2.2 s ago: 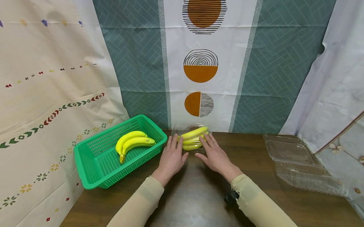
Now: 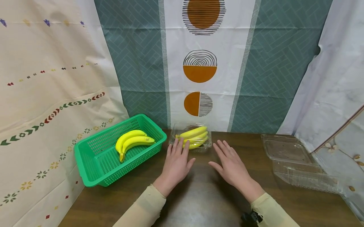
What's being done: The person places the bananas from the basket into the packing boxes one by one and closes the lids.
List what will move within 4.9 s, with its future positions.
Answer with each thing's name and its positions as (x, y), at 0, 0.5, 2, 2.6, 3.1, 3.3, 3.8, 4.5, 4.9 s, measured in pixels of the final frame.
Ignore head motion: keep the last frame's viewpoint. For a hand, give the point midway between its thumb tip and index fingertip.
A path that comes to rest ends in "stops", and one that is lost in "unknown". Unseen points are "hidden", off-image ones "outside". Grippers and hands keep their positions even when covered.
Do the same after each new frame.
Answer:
left hand: (190, 151) (197, 153) (215, 159) unknown
right hand: (211, 155) (221, 158) (253, 162) (263, 161) (274, 161) (278, 161) (290, 165) (305, 169) (304, 173)

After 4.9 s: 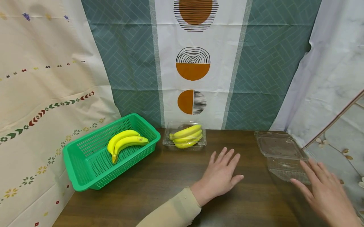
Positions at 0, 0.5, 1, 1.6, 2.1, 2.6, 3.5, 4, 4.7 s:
empty clear plastic clamshell box: (289, 160) (289, 161) (289, 163) (290, 165) (291, 166) (292, 167) (292, 166) (288, 165) (278, 162)
left hand: (240, 165) (243, 168) (253, 173) (267, 181) (274, 188) (281, 193) (282, 196) (278, 195) (265, 190)
right hand: (296, 169) (296, 174) (296, 181) (297, 184) (297, 188) (295, 193) (290, 193) (284, 191) (272, 187)

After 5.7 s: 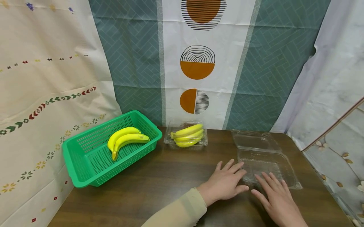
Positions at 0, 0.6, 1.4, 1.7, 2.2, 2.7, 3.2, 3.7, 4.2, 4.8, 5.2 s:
empty clear plastic clamshell box: (262, 160) (252, 157) (246, 156) (243, 156) (241, 157) (237, 157) (234, 159) stops
left hand: (247, 181) (235, 177) (226, 173) unknown

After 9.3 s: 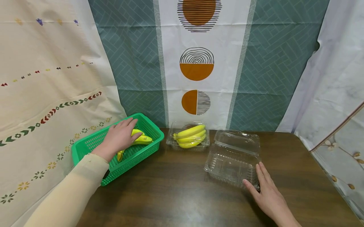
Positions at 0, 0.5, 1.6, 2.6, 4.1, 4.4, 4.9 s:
left hand: (137, 127) (134, 128) (130, 129) (131, 134) (129, 136) stops

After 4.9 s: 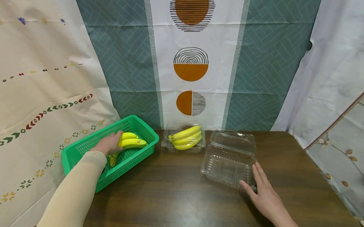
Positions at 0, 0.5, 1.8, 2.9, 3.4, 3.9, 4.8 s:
bunch of two yellow bananas: (123, 143) (121, 143) (121, 132) (133, 124) (142, 123) (154, 124) (175, 126)
left hand: (121, 141) (118, 142) (117, 130) (128, 122) (138, 122) (150, 122) (170, 122)

